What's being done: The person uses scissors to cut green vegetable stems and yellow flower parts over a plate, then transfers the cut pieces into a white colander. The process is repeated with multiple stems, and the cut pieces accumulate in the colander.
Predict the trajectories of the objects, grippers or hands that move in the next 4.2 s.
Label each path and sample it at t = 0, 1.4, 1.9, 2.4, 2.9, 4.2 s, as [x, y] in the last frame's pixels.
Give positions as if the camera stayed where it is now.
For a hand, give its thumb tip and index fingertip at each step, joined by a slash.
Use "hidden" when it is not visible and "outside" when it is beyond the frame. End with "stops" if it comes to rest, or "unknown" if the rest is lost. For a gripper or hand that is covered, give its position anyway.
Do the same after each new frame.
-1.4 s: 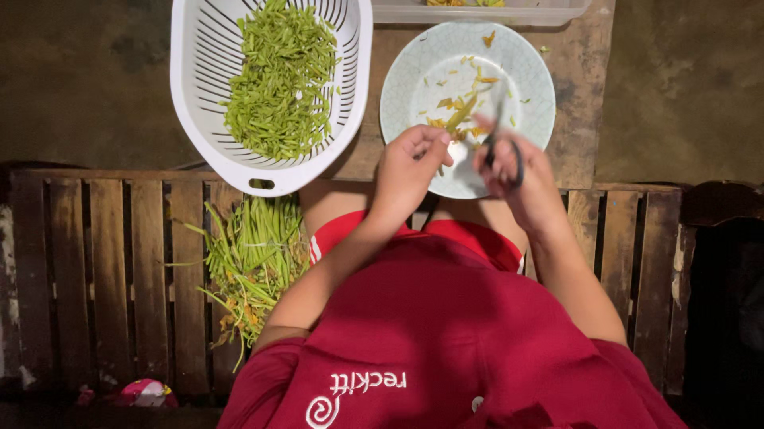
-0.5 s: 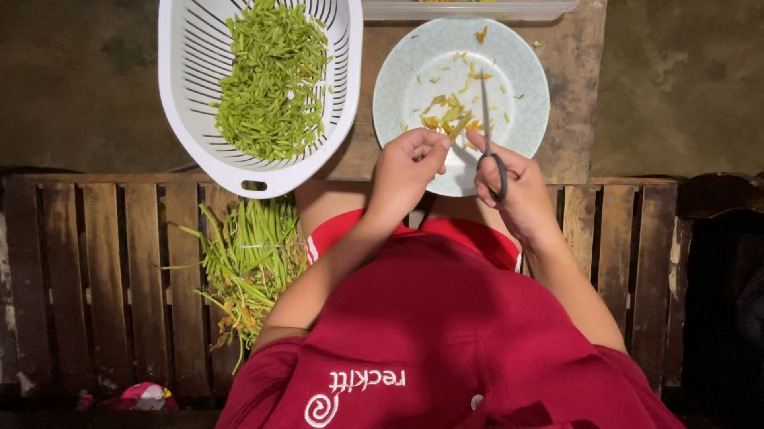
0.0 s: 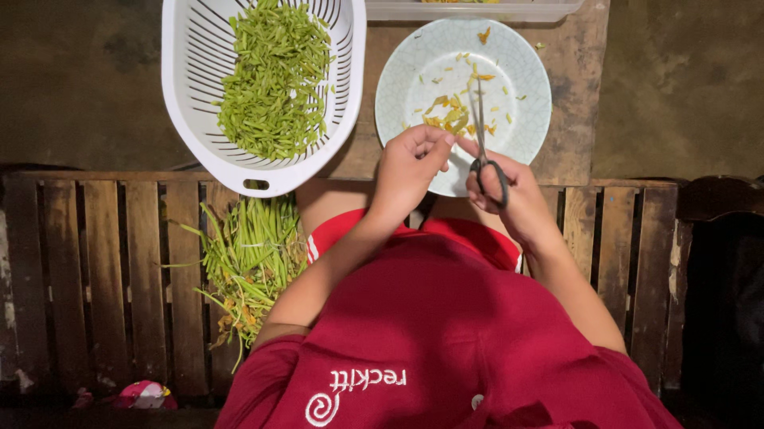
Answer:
black-handled scissors: [482, 148] [492, 133] [478, 152] [483, 146] [465, 157] [462, 163]
left hand: [449, 140]/[454, 143] [444, 136]/[452, 136] [444, 129]/[444, 137] [439, 130]/[445, 120] [445, 132]/[431, 106] [447, 127]/[422, 93]
right hand: [488, 169]/[462, 144] [496, 135]/[471, 122] [471, 175]/[460, 146] [466, 171]/[461, 140] [457, 180]/[446, 153] [458, 184]/[441, 162]

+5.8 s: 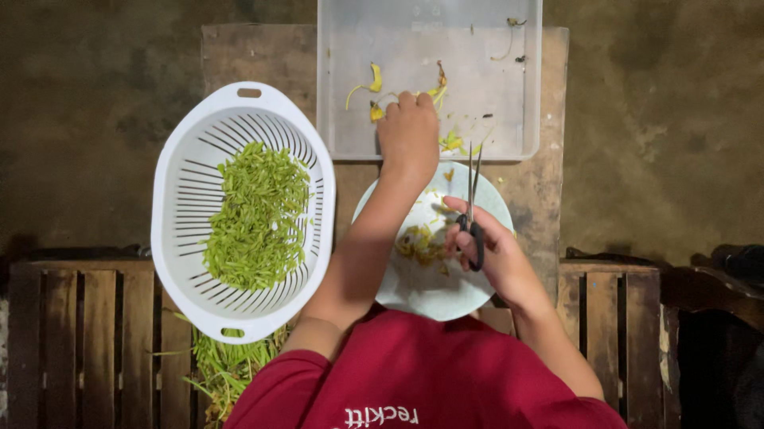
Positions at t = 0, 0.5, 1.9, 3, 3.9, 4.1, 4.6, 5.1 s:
black-handled scissors: [470, 212] [466, 204] [446, 272] [467, 229] [444, 267] [435, 276] stops
small bunch of squash flowers: [420, 95] [427, 98] [429, 243] [431, 250] [421, 239] [426, 239] [421, 250] [419, 254]
left hand: [422, 119]/[422, 108] [429, 110]/[436, 101] [426, 250]/[429, 242] [428, 261]/[429, 253] [415, 244]/[415, 233] [419, 246]/[420, 235] [419, 250]/[416, 241] [417, 252]/[412, 248]
right hand: [457, 235]/[448, 202] [452, 231]/[444, 198] [439, 296]/[433, 255] [433, 249]/[444, 219] [435, 298]/[433, 255] [431, 301]/[420, 258] [429, 306]/[419, 262] [422, 294]/[417, 266]

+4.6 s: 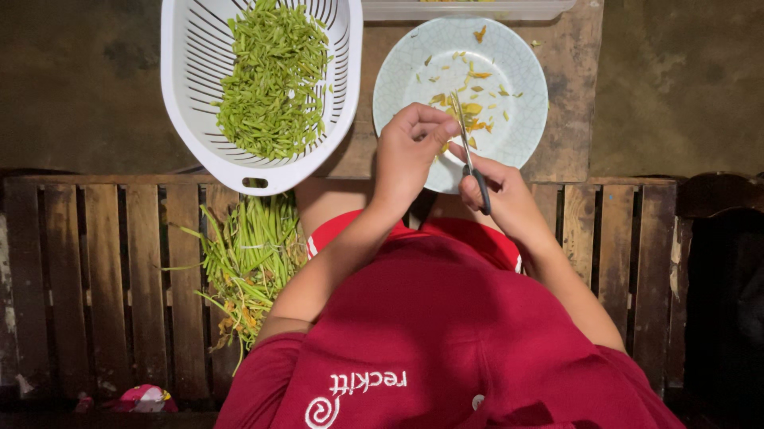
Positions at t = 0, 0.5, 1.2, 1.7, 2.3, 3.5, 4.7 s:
black-handled scissors: [467, 155] [466, 159] [505, 113] [488, 137] [487, 138] [512, 80] [465, 154]
small bunch of squash flowers: [456, 126] [454, 130] [461, 146] [450, 118] [453, 124] [469, 122] [459, 114]
left hand: [454, 125]/[449, 120] [452, 128]/[446, 126] [458, 146]/[463, 149] [442, 122]/[445, 116] [448, 126]/[442, 121] [459, 134]/[463, 122] [451, 118]/[450, 109]
right hand: [464, 180]/[451, 148] [453, 179]/[447, 155] [467, 152]/[479, 105] [491, 145]/[468, 126] [469, 160]/[467, 130] [473, 111]/[485, 74] [463, 188]/[452, 140]

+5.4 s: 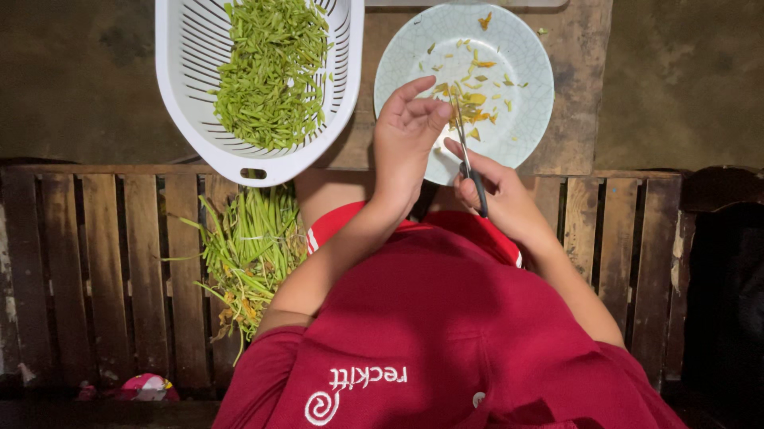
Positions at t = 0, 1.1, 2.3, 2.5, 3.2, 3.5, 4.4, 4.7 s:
black-handled scissors: [464, 155] [513, 105] [566, 15] [565, 26] [493, 151] [482, 159] [479, 160] [467, 160]
yellow squash blossoms with green stems: hidden outside outside outside [460, 103] [459, 112] stops
left hand: [446, 109]/[433, 82] [472, 58]/[466, 26] outside outside [452, 116]/[452, 105] [450, 124]/[449, 116] stops
right hand: [459, 184]/[446, 144] [521, 127]/[490, 119] [543, 30]/[540, 23] [544, 44]/[540, 34] [485, 175]/[481, 143] [473, 187]/[470, 152] [470, 184]/[466, 149] [463, 197]/[456, 156]

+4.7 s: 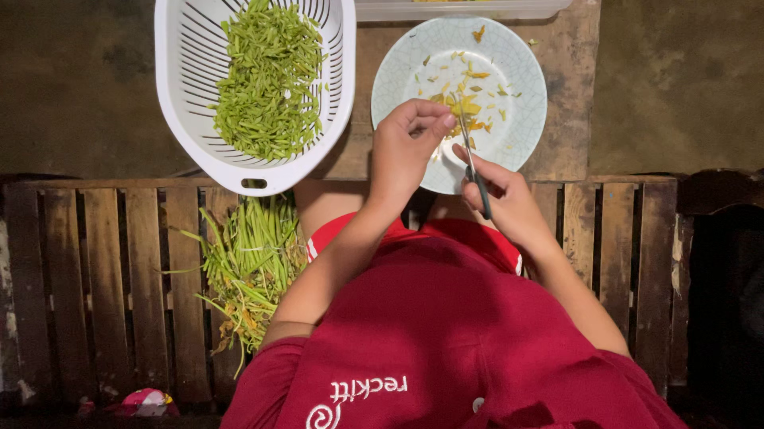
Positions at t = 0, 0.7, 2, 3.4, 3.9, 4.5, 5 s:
black-handled scissors: [468, 155] [466, 161] [528, 107] [483, 154] [480, 167] [571, 105] [715, 160]
pale blue plate: [460, 105] [460, 105] [460, 105] [460, 105] [460, 105] [461, 107] [541, 137]
yellow squash blossoms with green stems: [456, 112] [455, 117] [481, 124] [459, 116] [460, 121] hidden hidden
pile of cut yellow flower pieces: [462, 116] [462, 116] [462, 116] [462, 116] [462, 116] [462, 116] [511, 147]
left hand: [450, 119]/[447, 114] [453, 122]/[445, 117] [461, 137]/[462, 126] [456, 118]/[446, 105] [454, 125]/[443, 106] [399, 128]/[404, 97] [409, 157]/[423, 121]
right hand: [464, 192]/[456, 152] [465, 192]/[451, 156] [476, 131]/[498, 96] [477, 181]/[468, 151] [470, 193]/[465, 156] [535, 126]/[566, 109] [644, 168]/[686, 137]

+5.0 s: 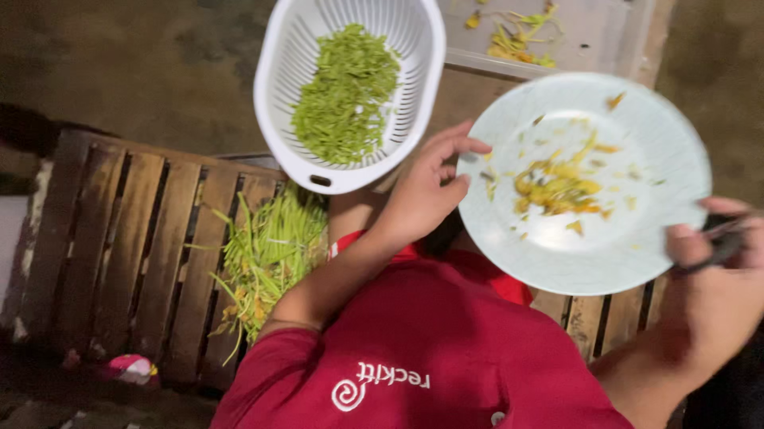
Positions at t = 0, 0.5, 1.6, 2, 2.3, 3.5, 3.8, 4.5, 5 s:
black-handled scissors: [731, 231] [562, 68] [565, 31] [563, 34] [575, 31] [626, 97] [625, 99] [599, 79] [710, 187]
pale blue plate: [583, 184] [445, 96] [453, 52] [449, 55] [459, 40] [509, 33] [510, 36] [484, 45] [597, 98]
pile of cut yellow flower pieces: [557, 186] [418, 111] [354, 149] stops
left hand: [460, 181]/[481, 151] [374, 120]/[364, 84] [355, 120]/[368, 106] [399, 80]/[393, 41] [381, 120]/[386, 120] [359, 98]/[370, 82] [364, 154]/[368, 113] [334, 95]/[330, 65] [465, 140]/[456, 73]
right hand: [667, 228]/[706, 209] [524, 101]/[534, 77] [529, 60]/[548, 35] [520, 61]/[543, 36] [526, 58]/[555, 30] [606, 53]/[592, 69] [607, 73]/[595, 99] [565, 73]/[585, 51] [683, 148]/[692, 125]

